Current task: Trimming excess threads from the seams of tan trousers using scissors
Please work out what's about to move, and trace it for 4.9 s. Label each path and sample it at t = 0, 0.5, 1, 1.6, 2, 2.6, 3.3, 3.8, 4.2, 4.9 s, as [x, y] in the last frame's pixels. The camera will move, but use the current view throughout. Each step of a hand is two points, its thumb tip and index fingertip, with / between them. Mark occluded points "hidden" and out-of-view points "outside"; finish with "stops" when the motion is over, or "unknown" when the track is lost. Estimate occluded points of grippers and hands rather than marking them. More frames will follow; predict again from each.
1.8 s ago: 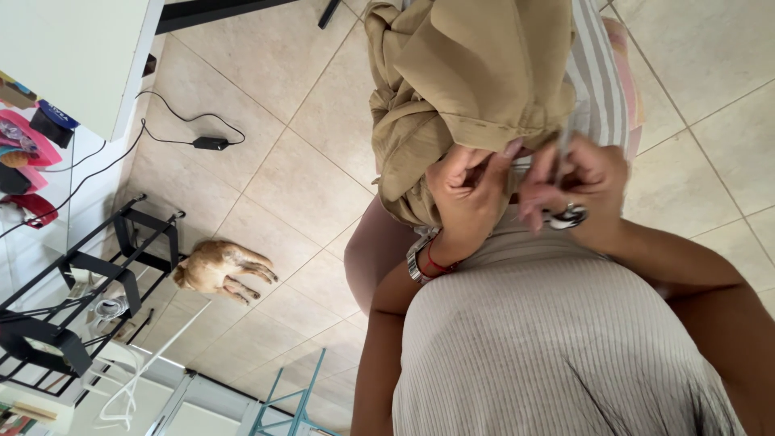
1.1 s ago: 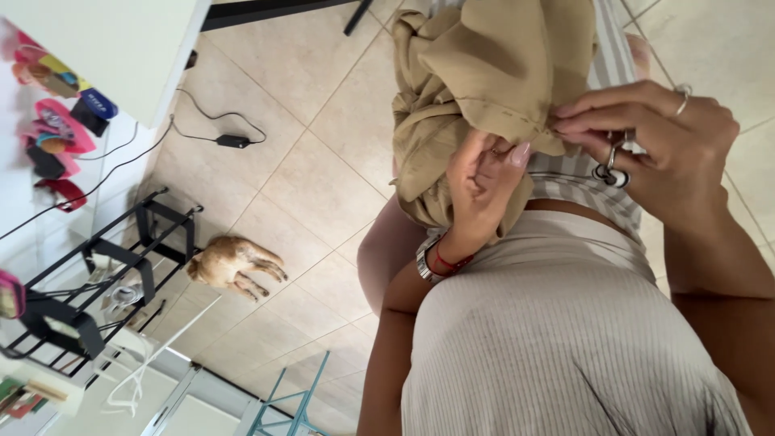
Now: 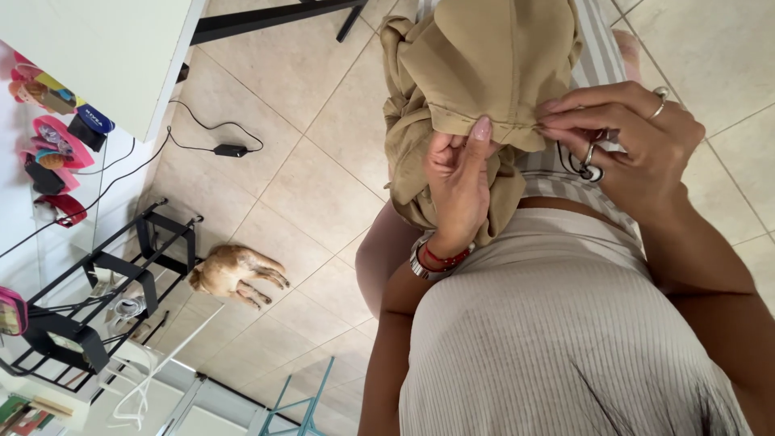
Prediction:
small metal scissors: [590, 153] [660, 128] [567, 164] [580, 149] [586, 154] [580, 149] [582, 155] [594, 166] [589, 161] [604, 161]
left hand: [482, 130]/[476, 106] [475, 126]/[473, 104] [496, 130]/[494, 118] [495, 137]/[476, 104] [510, 139]/[483, 115] [510, 142]/[489, 117] [508, 144]/[491, 121] [507, 138]/[489, 105] [503, 140]/[495, 111] [460, 121]/[456, 152]
right hand: [540, 122]/[550, 117] [612, 94]/[618, 111] [523, 137]/[531, 133] [528, 117]/[543, 102] [542, 111]/[552, 108] [534, 111]/[545, 110] [530, 128]/[543, 122] [543, 137]/[554, 133] [530, 155]/[529, 154] [555, 150]/[555, 150]

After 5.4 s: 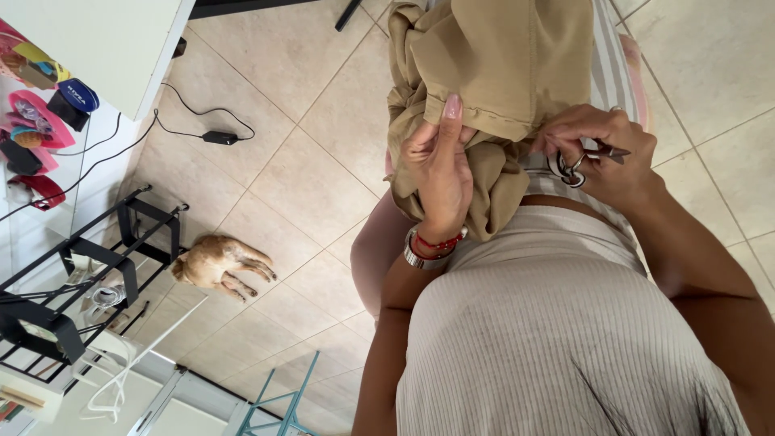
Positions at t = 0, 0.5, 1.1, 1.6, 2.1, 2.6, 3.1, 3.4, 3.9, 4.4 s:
small metal scissors: [589, 157] [562, 179] [553, 167] [543, 190] [545, 185] [551, 179] [620, 171] [565, 169] [632, 172] [636, 148]
left hand: [455, 110]/[465, 129] [483, 124]/[477, 107] [484, 127]/[477, 104] [507, 144]/[487, 121] [514, 146]/[491, 118] [517, 146]/[497, 121] [505, 146]/[488, 118] [503, 147]/[492, 121] [489, 143]/[479, 128] [470, 134]/[459, 106]
right hand: [550, 138]/[544, 138] [497, 173]/[541, 133] [517, 152]/[543, 156] [512, 239]/[505, 194] [514, 226]/[512, 196] [515, 218]/[525, 197] [625, 175]/[565, 167] [521, 134]/[532, 127] [599, 132]/[592, 135] [616, 151]/[583, 127]

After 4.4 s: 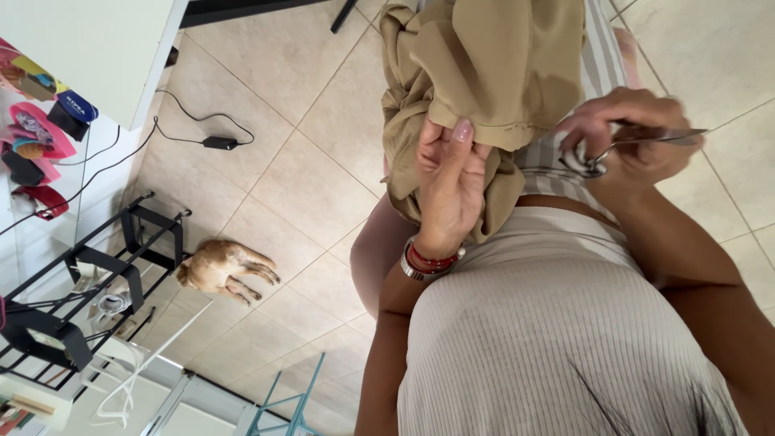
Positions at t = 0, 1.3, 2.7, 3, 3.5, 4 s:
small metal scissors: [632, 140] [574, 163] [546, 181] [563, 173] [582, 143] [607, 152]
left hand: [463, 131]/[451, 103] [484, 131]/[472, 110] [514, 140]/[497, 121] [508, 142]/[494, 128] [512, 143]/[497, 127] [508, 141]/[491, 125]
right hand: [611, 145]/[578, 121] [534, 139]/[553, 122] [539, 231]/[499, 195] [549, 217]/[512, 186] [517, 139]/[541, 98] [567, 128]/[574, 119]

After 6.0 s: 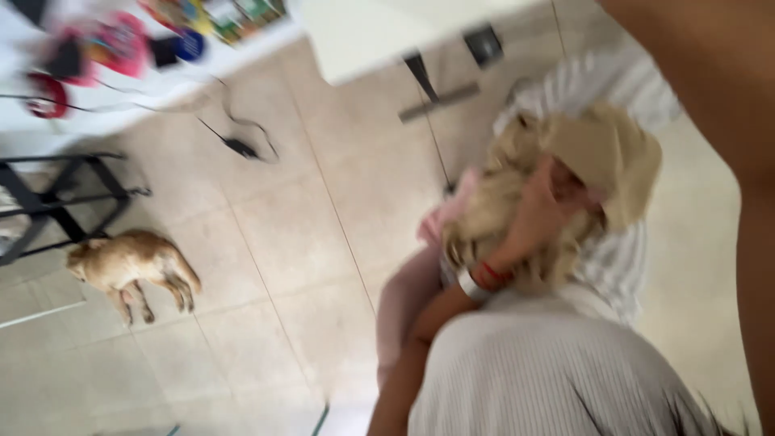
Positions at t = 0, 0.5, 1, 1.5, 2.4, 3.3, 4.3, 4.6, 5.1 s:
tan trousers: [551, 194] [569, 199] [592, 198] [616, 197] [592, 192] [601, 196] [573, 198] [573, 198] [581, 195]
small metal scissors: hidden [595, 270] [635, 253] [690, 251] [674, 245] [649, 241] [633, 224] [651, 220] [698, 241]
left hand: [603, 192]/[575, 140] [582, 197]/[574, 185] [578, 207]/[573, 215] [501, 176]/[551, 163] [476, 176]/[518, 156] [594, 197]/[598, 197] [470, 195]/[499, 177] [463, 204]/[492, 219] [550, 209]/[536, 208]

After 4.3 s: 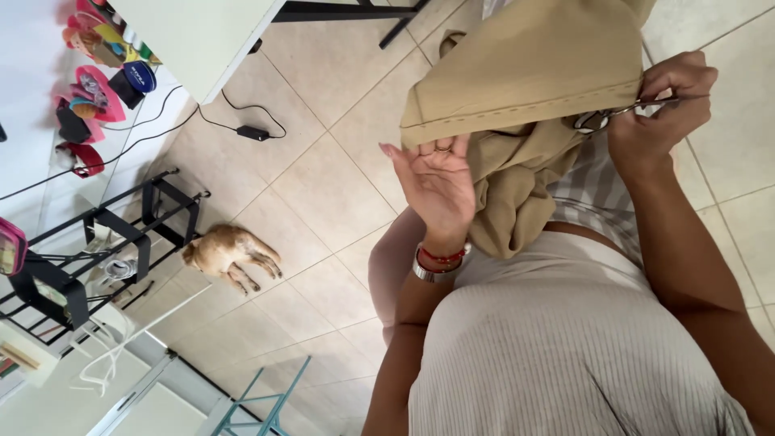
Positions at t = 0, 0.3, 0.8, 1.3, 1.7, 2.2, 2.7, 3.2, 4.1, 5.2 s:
small metal scissors: [627, 110] [655, 95] [682, 133] [635, 154] [599, 171] [554, 192] [544, 189] [545, 189] [644, 152] [589, 12]
left hand: [387, 150]/[406, 123] [390, 159]/[423, 168] [483, 139]/[469, 141] [486, 141]/[478, 124] [462, 135]/[439, 101] [479, 141]/[415, 105] [504, 148]/[424, 107] [506, 149]/[425, 106] [512, 142]/[441, 91] [510, 131]/[527, 105]
right hand: [645, 89]/[650, 100] [668, 84]/[678, 85] [609, 115]/[647, 73] [524, 122]/[530, 116] [551, 100]/[552, 109] [545, 234]/[501, 188] [527, 228]/[496, 201] [528, 227]/[501, 201] [578, 144]/[602, 109] outside

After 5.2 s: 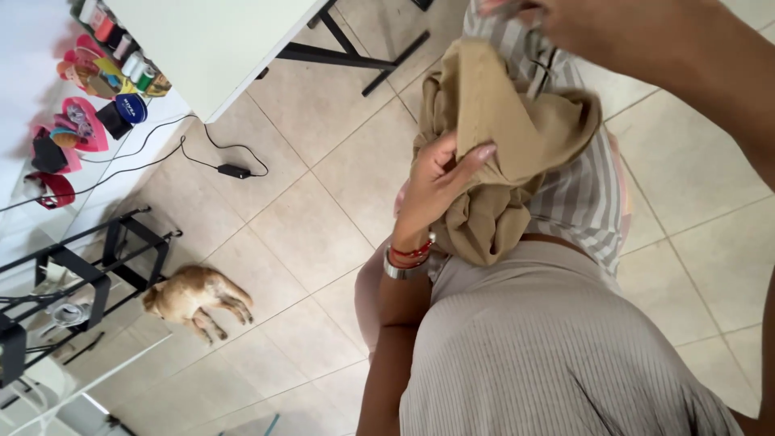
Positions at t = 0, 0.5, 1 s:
small metal scissors: [541, 67] [580, 63] [605, 61]
left hand: [486, 155]/[498, 134] [474, 174]/[452, 194] [459, 169]/[463, 182]

